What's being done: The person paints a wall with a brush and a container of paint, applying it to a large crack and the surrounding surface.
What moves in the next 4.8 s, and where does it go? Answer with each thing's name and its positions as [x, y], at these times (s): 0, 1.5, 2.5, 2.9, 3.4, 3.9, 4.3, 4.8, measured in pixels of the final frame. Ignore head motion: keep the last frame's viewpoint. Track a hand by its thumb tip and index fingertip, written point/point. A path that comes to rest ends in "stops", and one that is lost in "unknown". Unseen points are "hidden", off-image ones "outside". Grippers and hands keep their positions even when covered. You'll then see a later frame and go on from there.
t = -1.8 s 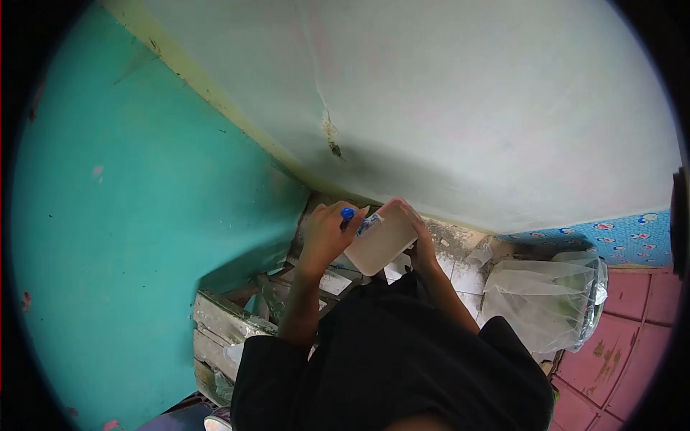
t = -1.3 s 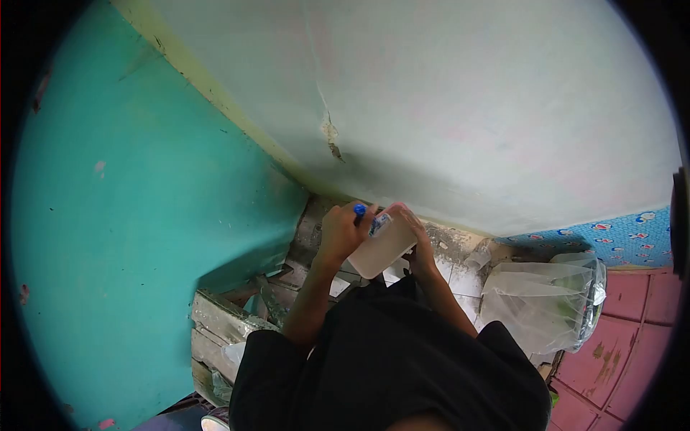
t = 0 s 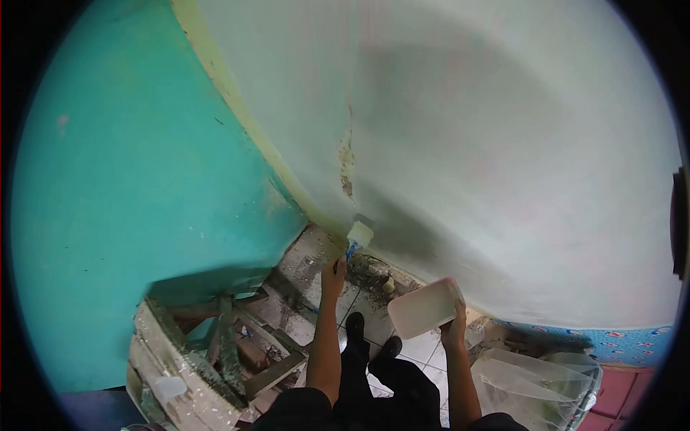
blue-handled paintbrush: [354, 246] [362, 245] [365, 226] [362, 257] [355, 238] [362, 258] [364, 245] [368, 259]
pink plastic paint container: [425, 308] [403, 340] [400, 334] [397, 335] [395, 341] [399, 334] [404, 338] [400, 342]
left hand: [345, 258]/[343, 269] [357, 253]/[359, 257] [356, 241]/[359, 244] [358, 262]/[358, 266] [348, 249]/[350, 257] [358, 260]/[357, 266] [357, 255]/[358, 263] [365, 263]/[365, 269]
right hand: [458, 301]/[449, 292] [430, 327]/[424, 319] [426, 320]/[421, 309] [423, 323]/[418, 315] [421, 328]/[415, 320] [425, 321]/[419, 314] [430, 325]/[424, 317] [424, 328]/[418, 321]

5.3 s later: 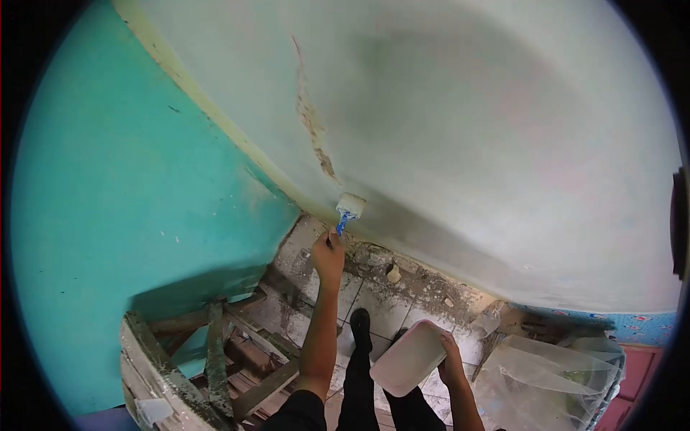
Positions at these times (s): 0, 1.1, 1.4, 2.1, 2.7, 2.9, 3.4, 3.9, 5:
blue-handled paintbrush: [344, 218] [355, 222] [351, 207] [336, 223] [336, 229] [336, 229] [296, 199] [336, 238] [320, 227]
pink plastic paint container: [410, 358] [413, 350] [397, 347] [385, 341] [380, 343] [380, 353] [374, 352] [385, 340] [376, 340]
left hand: [334, 230]/[335, 240] [348, 234]/[349, 243] [338, 227]/[339, 227] [331, 232]/[331, 238] [331, 235]/[332, 239] [331, 234]/[330, 241] [292, 215]/[299, 220] [331, 240]/[332, 247] [315, 233]/[314, 235]
right hand: [443, 336]/[434, 327] [453, 329]/[442, 314] [442, 324]/[430, 308] [416, 319]/[410, 307] [408, 319]/[403, 310] [407, 330]/[403, 321] [403, 328]/[398, 319] [414, 321]/[409, 309] [401, 320]/[396, 312]

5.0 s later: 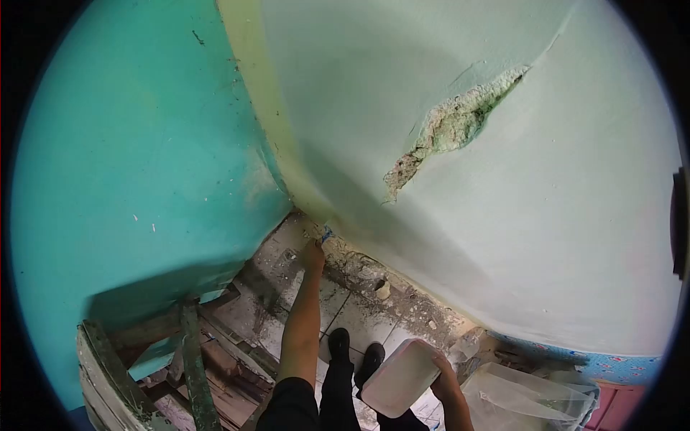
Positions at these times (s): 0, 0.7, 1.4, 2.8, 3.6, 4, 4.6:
blue-handled paintbrush: [327, 234] [307, 223] hidden outside outside outside [303, 323]
pink plastic paint container: [401, 377] [409, 387] outside [477, 415] [449, 424] [412, 398] [406, 357]
left hand: [319, 240]/[318, 242] [283, 251]/[283, 258] unknown
right hand: [433, 358]/[422, 347] [463, 361]/[443, 340] [514, 415]/[483, 369] [538, 406]/[518, 381] [524, 410]/[501, 383] [498, 379]/[475, 356] [470, 331]/[451, 315]

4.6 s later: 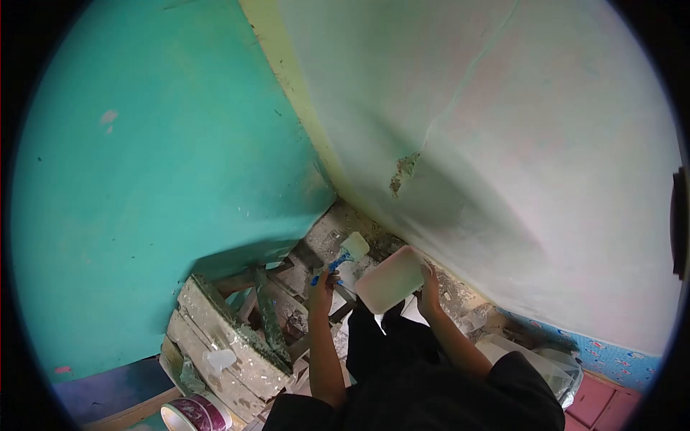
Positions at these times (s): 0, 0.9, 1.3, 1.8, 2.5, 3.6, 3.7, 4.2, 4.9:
blue-handled paintbrush: [342, 259] [363, 213] [364, 218] [355, 185] [370, 214] [357, 211] [357, 207] [349, 189] [347, 196]
pink plastic paint container: [391, 279] [389, 280] [394, 281] [404, 283] [408, 290] [396, 293] [394, 291] [385, 282] [388, 293]
left hand: [325, 270]/[329, 269] [355, 219]/[359, 218] [359, 222]/[360, 222] [344, 198]/[347, 194] [363, 217]/[368, 219] [352, 215]/[352, 214] [353, 211]/[353, 210] [340, 198]/[342, 194] [342, 202]/[344, 202]
right hand: [424, 267]/[418, 260] [411, 272]/[410, 267] [416, 273]/[413, 268] [428, 275]/[425, 269] [430, 280]/[429, 275] [418, 281]/[417, 277] [416, 277]/[415, 274] [407, 267]/[405, 263] [410, 279]/[408, 274]

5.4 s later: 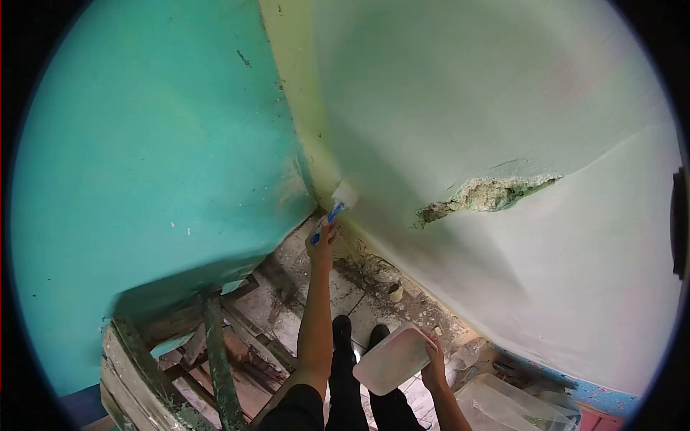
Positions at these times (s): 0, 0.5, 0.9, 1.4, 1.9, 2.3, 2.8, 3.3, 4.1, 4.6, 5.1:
blue-handled paintbrush: [336, 209] [335, 210] [330, 185] [350, 216] [375, 218] [383, 243] [390, 211] [362, 211] [326, 216] [327, 199] [338, 224]
pink plastic paint container: [392, 360] [390, 363] [387, 361] [400, 366] [407, 374] [422, 377] [420, 379] [417, 379] [390, 355] [378, 352] [386, 343]
left hand: [324, 222]/[327, 218] [327, 217]/[331, 217] [311, 204]/[316, 198] [339, 224]/[342, 224] [355, 234]/[364, 229] [371, 249]/[373, 247] [364, 233]/[375, 224] [345, 219]/[351, 219] [318, 223]/[321, 223] [314, 209]/[321, 209] [329, 233]/[330, 231]
right hand: [427, 344]/[422, 331] [424, 349]/[419, 337] [422, 346]/[416, 334] [433, 350]/[427, 338] [440, 358]/[434, 343] [453, 361]/[447, 347] [452, 363]/[445, 349] [450, 361]/[442, 347] [423, 337]/[418, 323] [410, 335]/[405, 321] [413, 328]/[409, 318]

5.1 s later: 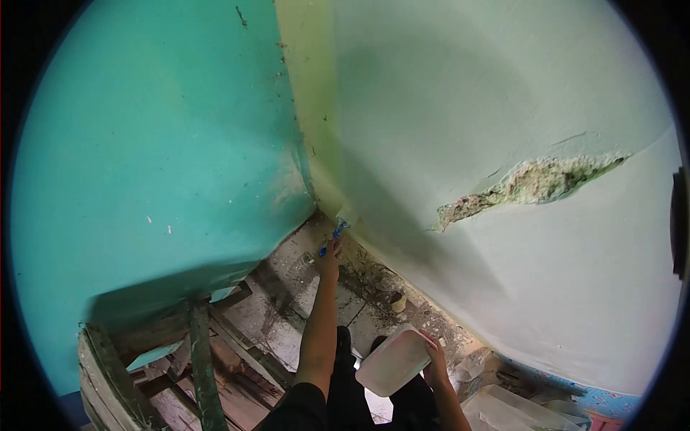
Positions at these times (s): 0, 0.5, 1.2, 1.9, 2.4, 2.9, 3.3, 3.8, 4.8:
blue-handled paintbrush: [340, 227] [332, 179] [358, 216] [373, 245] [459, 161] [388, 248] [495, 48] [389, 244] [403, 149]
pink plastic paint container: [395, 361] [402, 380] [438, 403] [445, 408] [450, 412] [455, 407] [473, 424] [489, 417] outside
left hand: [330, 237]/[330, 234] [312, 195]/[319, 191] [345, 219]/[351, 222] [358, 253]/[361, 250] [404, 215]/[411, 196] [372, 256]/[378, 256] [443, 96]/[428, 104] [374, 256]/[375, 251] [361, 143]/[372, 164]
right hand: [426, 344]/[421, 332] [437, 361]/[430, 346] [481, 381]/[471, 361] [487, 385]/[477, 366] [492, 386]/[481, 369] [497, 383]/[486, 364] [516, 397]/[504, 378] [540, 386]/[522, 372] [584, 385]/[551, 366]

